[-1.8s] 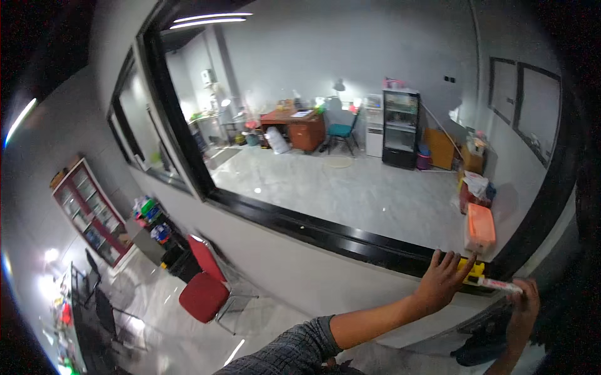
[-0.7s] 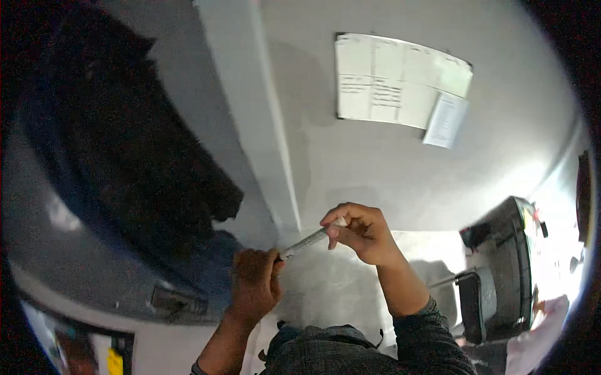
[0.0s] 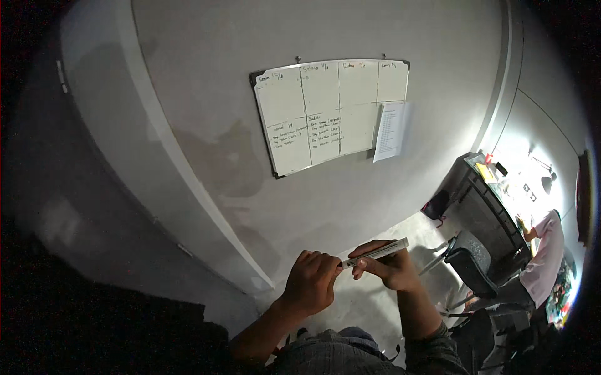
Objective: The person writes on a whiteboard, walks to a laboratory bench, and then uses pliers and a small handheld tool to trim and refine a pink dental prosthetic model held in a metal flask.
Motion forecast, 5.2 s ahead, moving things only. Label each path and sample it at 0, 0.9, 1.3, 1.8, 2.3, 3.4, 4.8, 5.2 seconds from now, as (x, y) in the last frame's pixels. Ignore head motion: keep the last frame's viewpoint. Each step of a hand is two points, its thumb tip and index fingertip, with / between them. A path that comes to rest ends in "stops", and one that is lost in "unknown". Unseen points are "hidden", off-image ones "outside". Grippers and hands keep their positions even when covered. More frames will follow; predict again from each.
white whiteboard marker: (376, 253) (357, 146) (325, 147) (338, 143) (355, 141) (348, 161) (339, 157) (351, 154)
black marker cap: (339, 266) (296, 177) (299, 170) (289, 174) hidden (231, 134) stops
left hand: (336, 270)/(336, 265) (297, 172)/(298, 186) (296, 163)/(298, 180) (287, 167)/(289, 181) (279, 163)/(285, 179) (225, 131)/(234, 138) stops
right hand: (357, 263)/(351, 255) (341, 151)/(340, 145) (315, 144)/(318, 131) (329, 137)/(332, 130) (346, 135)/(348, 130) (337, 155)/(341, 149) (328, 152)/(331, 145) (341, 146)/(345, 141)

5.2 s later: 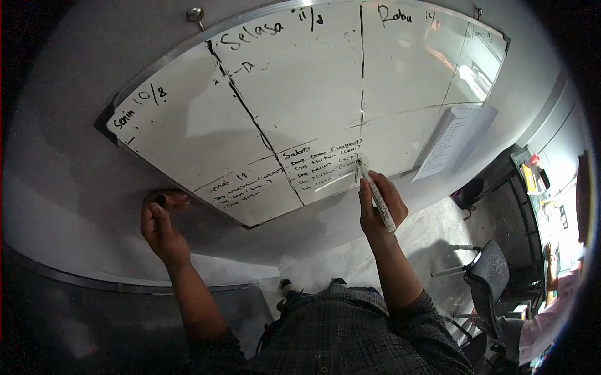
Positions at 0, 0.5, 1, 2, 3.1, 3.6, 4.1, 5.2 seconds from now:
white whiteboard marker: (377, 199) (357, 215) (348, 220) (348, 236) (368, 273) (371, 278) (369, 284) (366, 288)
black marker cap: (161, 200) (160, 199) (161, 199) (161, 199) (290, 266) (324, 272) (327, 279) (328, 291)
left hand: (149, 203)/(169, 200) (149, 203)/(170, 201) (155, 203)/(168, 199) (150, 202)/(170, 196) (294, 269)/(291, 261) (329, 277)/(327, 269) (330, 284)/(330, 277) (327, 285)/(327, 294)
right hand: (363, 180)/(372, 172) (340, 197)/(348, 188) (330, 203)/(339, 192) (330, 221)/(337, 210) (349, 269)/(351, 260) (351, 279)/(350, 271) (348, 286)/(347, 277) (345, 295)/(342, 287)

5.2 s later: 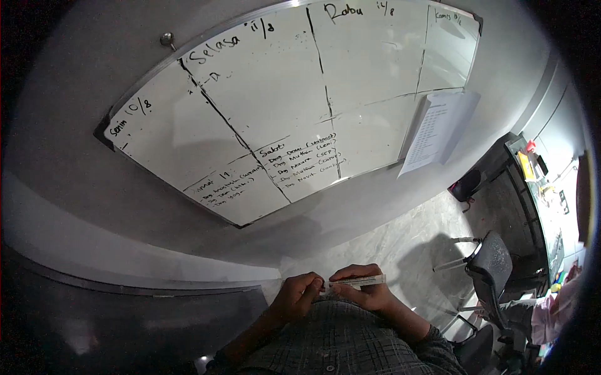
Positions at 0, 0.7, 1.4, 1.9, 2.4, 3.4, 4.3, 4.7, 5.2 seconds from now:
white whiteboard marker: (357, 281) (355, 282) (356, 281) (355, 283) (354, 289) (351, 299) (370, 294) (365, 323) outside
black marker cap: (320, 286) (318, 287) (319, 286) (319, 287) (318, 290) hidden hidden (328, 312) (330, 360)
left hand: (318, 280)/(319, 289) (316, 277)/(315, 294) (317, 272)/(320, 290) (316, 274)/(323, 289) (316, 277)/(321, 291) (322, 286)/(322, 298) (333, 281)/(331, 297) (333, 298)/(326, 313) (333, 349)/(335, 361)
right hand: (336, 289)/(332, 281) (334, 291)/(330, 283) (334, 291)/(330, 282) (334, 292)/(330, 284) (333, 299)/(328, 288) (333, 313)/(328, 302) (350, 300)/(347, 291) (346, 328)/(347, 317) outside/(338, 368)

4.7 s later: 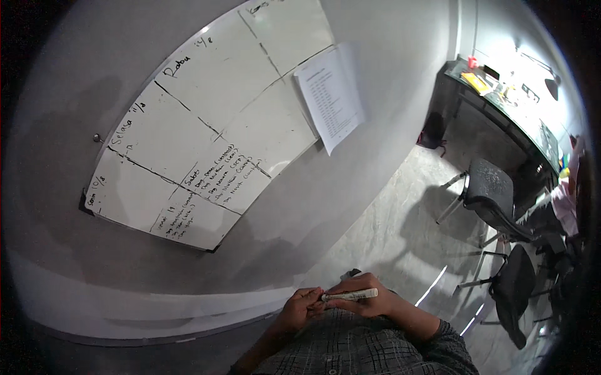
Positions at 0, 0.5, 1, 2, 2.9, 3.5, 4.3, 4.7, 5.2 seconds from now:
white whiteboard marker: (350, 295) (373, 355) (372, 365) outside outside outside outside outside (475, 368)
black marker cap: (319, 298) (348, 345) (345, 354) outside outside outside outside outside outside
left hand: (318, 283)/(318, 300) (346, 334)/(354, 345) (347, 342)/(346, 356) outside outside outside outside outside (458, 374)/outside
right hand: (333, 306)/(329, 295) (353, 360)/(352, 350) (350, 370)/(350, 360) outside outside outside outside outside (463, 371)/(463, 367)

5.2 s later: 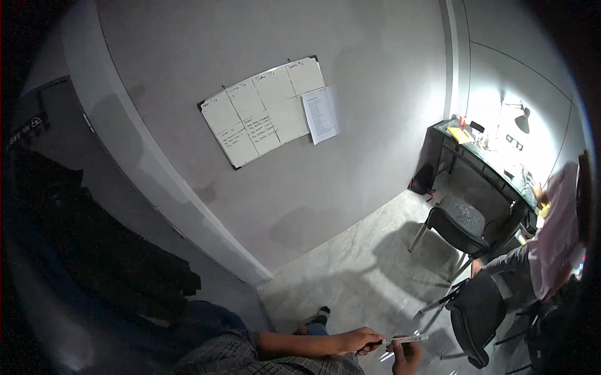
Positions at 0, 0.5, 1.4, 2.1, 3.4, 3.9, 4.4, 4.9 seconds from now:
white whiteboard marker: (407, 339) outside outside outside hidden hidden hidden hidden
black marker cap: (379, 342) (372, 370) outside hidden hidden hidden hidden hidden
left hand: (384, 333)/(371, 346) (406, 298)/(420, 294) (429, 233)/(398, 292) (445, 329)/(423, 357) (414, 244)/(417, 276) (378, 192)/(388, 215) (385, 144)/(388, 159) (418, 126)/(418, 134)
right hand: (394, 344)/(394, 340) (425, 314)/(420, 319) outside outside unknown

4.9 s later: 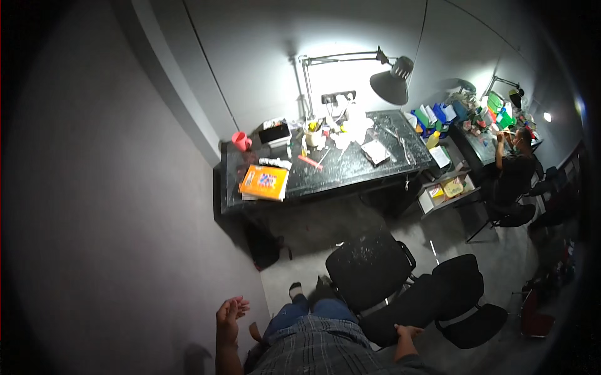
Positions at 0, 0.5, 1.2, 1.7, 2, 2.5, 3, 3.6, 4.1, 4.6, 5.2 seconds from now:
black chair with worn, speckled seat: (376, 281) (372, 280) (386, 285) (346, 265) (354, 246) (354, 246) hidden hidden hidden hidden hidden
metal flask with pink dental model: (375, 152) (375, 152) (375, 152) (375, 152) (375, 152) (375, 152) (375, 152) (377, 155) (362, 158) (348, 161) (344, 161)
left hand: (232, 297)/(242, 296) (268, 238)/(273, 236) (269, 238)/(274, 238) (277, 227)/(281, 229) (295, 229)/(299, 229) (354, 197)/(356, 198) (357, 160)/(355, 161) (360, 169)/(359, 165) (350, 160)/(348, 151) (349, 156)/(349, 154) (350, 155)/(349, 157)
right hand: (395, 326)/(422, 331) (396, 334)/(416, 341) (378, 338)/(390, 344) (382, 332)/(391, 339) (410, 293)/(411, 300) (404, 210)/(404, 213) (394, 147)/(392, 147) (390, 152)/(388, 151) (376, 164)/(378, 159) (371, 174)/(371, 168) (362, 175)/(359, 169)

